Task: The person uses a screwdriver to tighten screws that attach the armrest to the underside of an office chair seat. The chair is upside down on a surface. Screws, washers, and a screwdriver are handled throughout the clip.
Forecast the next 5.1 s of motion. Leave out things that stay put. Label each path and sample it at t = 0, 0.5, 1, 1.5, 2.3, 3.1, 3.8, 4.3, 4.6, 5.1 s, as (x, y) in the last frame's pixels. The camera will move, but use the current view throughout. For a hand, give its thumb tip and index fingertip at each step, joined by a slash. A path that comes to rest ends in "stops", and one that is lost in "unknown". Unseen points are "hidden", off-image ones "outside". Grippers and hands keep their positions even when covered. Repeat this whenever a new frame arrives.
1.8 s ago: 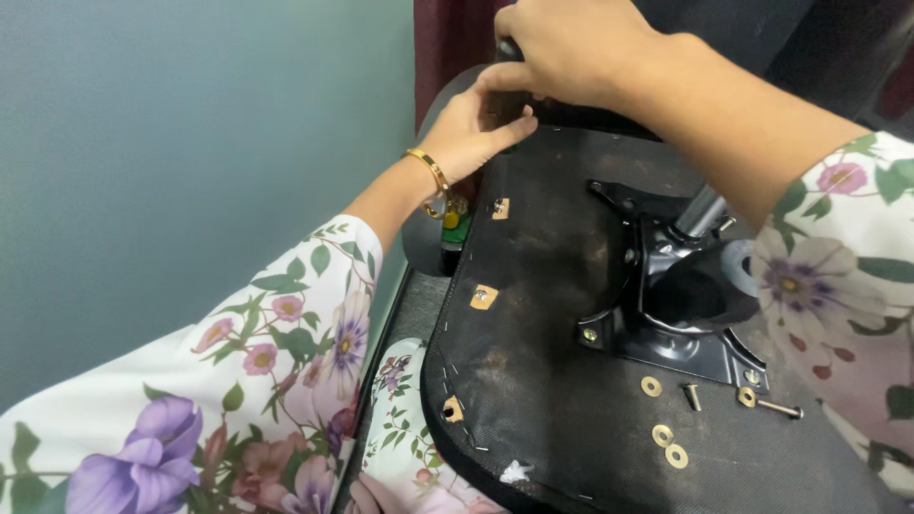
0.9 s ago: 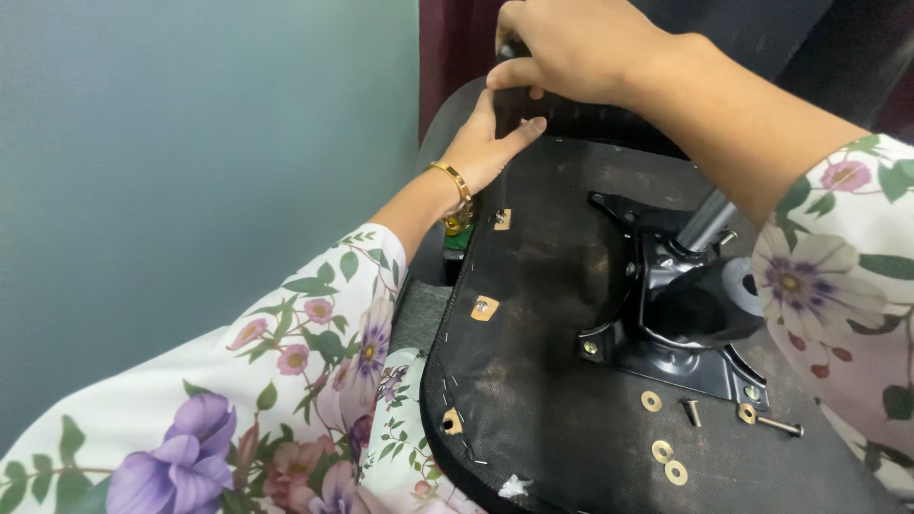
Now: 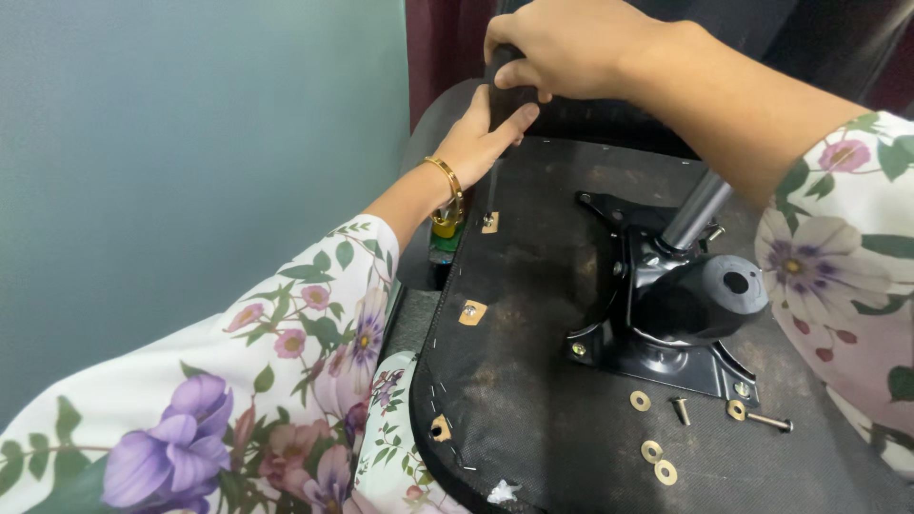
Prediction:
black-handled screwdriver: (503, 111) (502, 127) (515, 111) (501, 135) (520, 115) (500, 133) (520, 117) (534, 123) (518, 94) (509, 138)
left hand: (531, 110)/(511, 109) (550, 133)/(538, 134) (552, 123)/(538, 88) (543, 110)/(532, 125) (570, 121)/(527, 96) (540, 127)/(541, 136) (552, 123)/(542, 130) (573, 120)/(533, 106) (542, 120)/(529, 131) (547, 133)/(521, 112)
right hand: (505, 78)/(503, 58) (475, 91)/(524, 85) (503, 104)/(518, 63) (482, 89)/(534, 67) (495, 82)/(535, 47) (484, 90)/(523, 74) (502, 85)/(551, 72) (504, 92)/(554, 54) (487, 104)/(519, 59) (484, 111)/(526, 89)

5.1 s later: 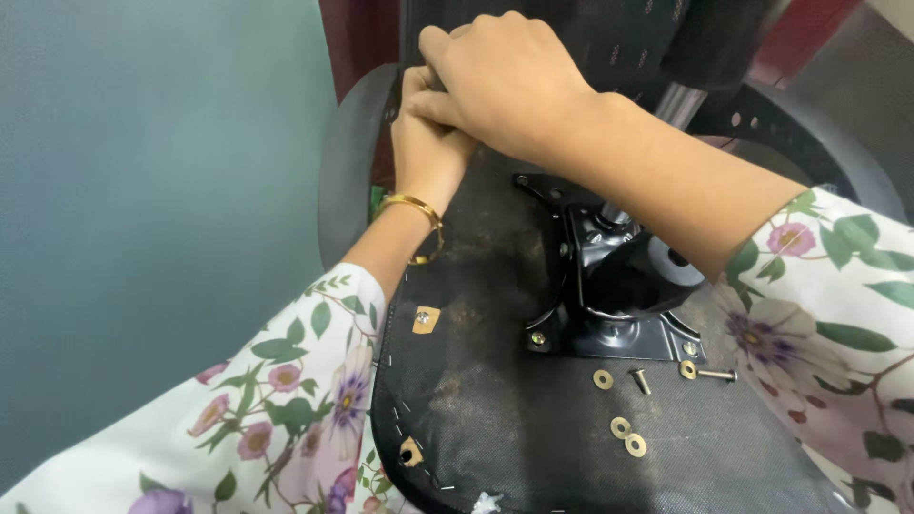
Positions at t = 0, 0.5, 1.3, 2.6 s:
black-handled screwdriver: (444, 126) (428, 124) (524, 263) (488, 260)
left hand: (483, 118)/(454, 97) (458, 126)/(436, 131) (463, 245)/(427, 207) (453, 244)/(433, 219)
right hand: (414, 99)/(456, 72) (404, 97)/(444, 56) (521, 292)/(554, 264) (502, 290)/(504, 256)

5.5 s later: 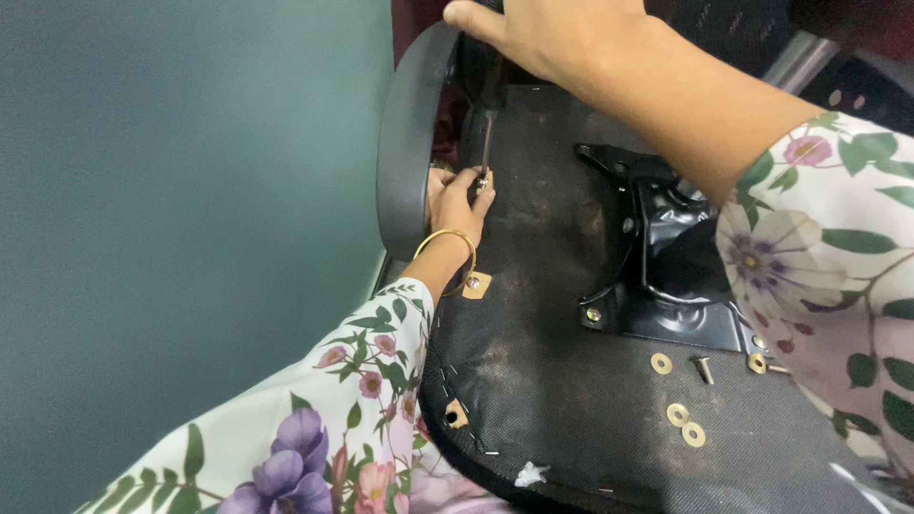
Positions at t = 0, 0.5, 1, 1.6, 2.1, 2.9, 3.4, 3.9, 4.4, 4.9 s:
black-handled screwdriver: hidden (489, 92) (485, 87) (509, 81) (500, 68) (493, 48) (513, 78) (496, 72) (489, 11) (497, 5)
left hand: (493, 196)/(482, 171) (493, 197)/(486, 171) (490, 197)/(481, 173) (497, 194)/(484, 164) (518, 111)/(482, 51) (538, 77)/(472, 35) (535, 95)/(540, 49) (539, 56)/(525, 71) (540, 53)/(524, 48) (532, 46)/(524, 61)

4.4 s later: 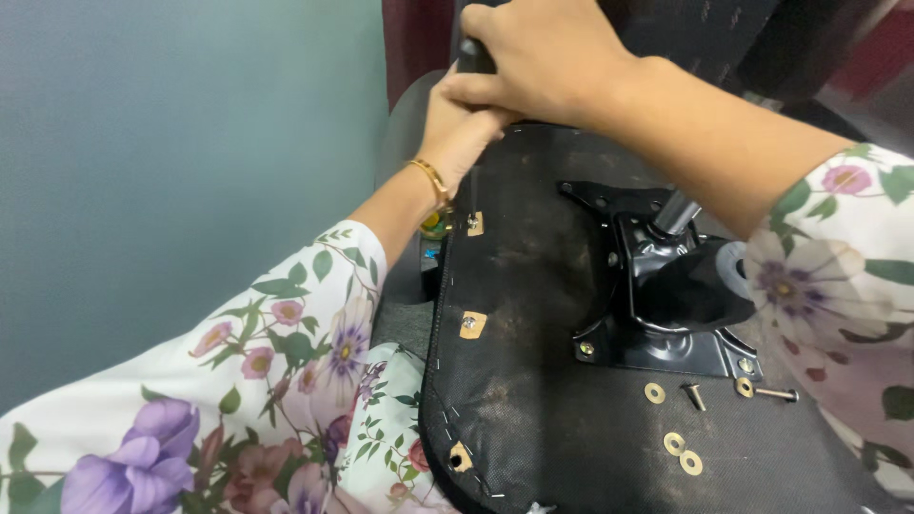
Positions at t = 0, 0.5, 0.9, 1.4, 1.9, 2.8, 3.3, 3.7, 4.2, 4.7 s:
black-handled screwdriver: (474, 69) (481, 62) (481, 93) (503, 102) (505, 113) (501, 110) (497, 118) (487, 116) (494, 117) (575, 278)
left hand: (522, 102)/(507, 98) (514, 95)/(507, 109) (514, 103)/(469, 62) (513, 129)/(485, 90) (530, 132)/(478, 78) (513, 130)/(482, 107) (515, 140)/(470, 100) (517, 123)/(474, 79) (516, 138)/(477, 94) (488, 229)/(484, 211)
right hand: (454, 87)/(495, 45) (453, 85)/(502, 52) (462, 102)/(468, 73) (497, 101)/(482, 70) (500, 77)/(487, 54) (516, 69)/(484, 55) (517, 83)/(483, 58) (490, 75)/(464, 51) (484, 86)/(471, 61) (572, 313)/(586, 289)

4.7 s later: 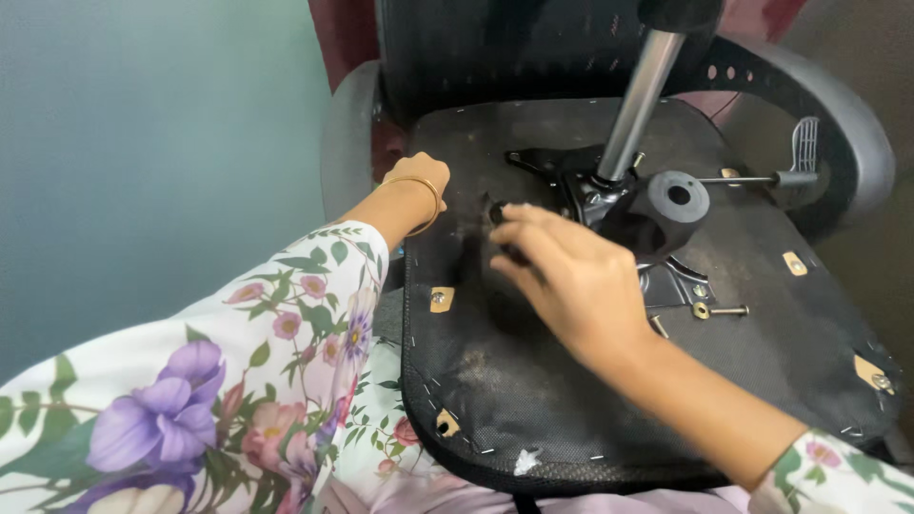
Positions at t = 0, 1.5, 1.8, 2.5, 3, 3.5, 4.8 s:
black-handled screwdriver: (498, 228) (509, 245) (509, 244) (504, 240) (505, 242) (502, 240) (503, 220)
left hand: (434, 207)/(428, 190) (431, 215)/(427, 199) (440, 208)/(431, 194) (424, 211)/(424, 191) (421, 207)/(422, 191) (426, 221)/(415, 209) (463, 218)/(400, 194)
right hand: (502, 263)/(508, 236) (508, 330)/(510, 306) (510, 327)/(511, 306) (507, 326)/(509, 303) (505, 327)/(505, 304) (503, 327)/(505, 304) (522, 258)/(529, 216)

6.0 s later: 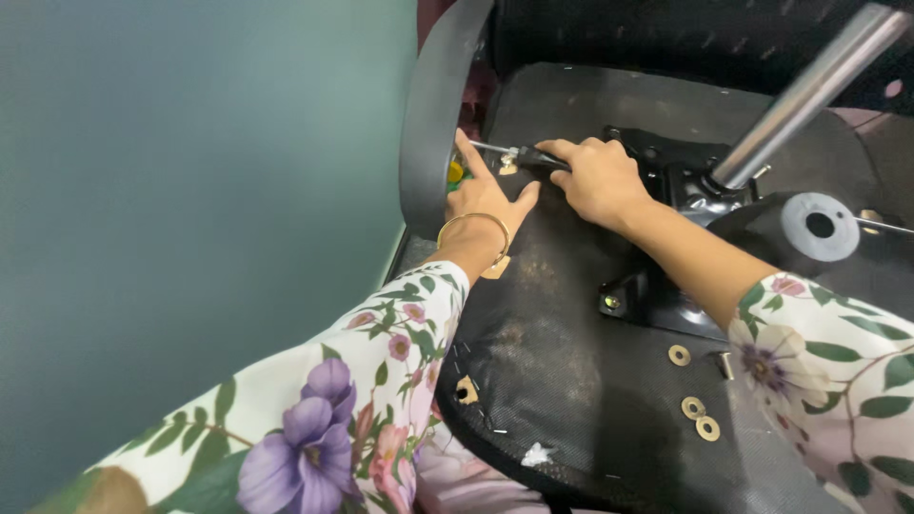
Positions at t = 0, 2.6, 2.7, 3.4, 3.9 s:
black-handled screwdriver: (528, 154) (541, 50) (545, 50) (520, 85) (536, 17)
silver armrest screw: (506, 164) (502, 146) (503, 147) (525, 154) (515, 155)
left hand: (535, 188)/(448, 126) (528, 175)/(484, 132) (528, 175)/(484, 134) (543, 179)/(500, 111) (553, 50)/(522, 34)
right hand: (553, 179)/(541, 146) outside outside (484, 19)/outside (556, 6)/outside

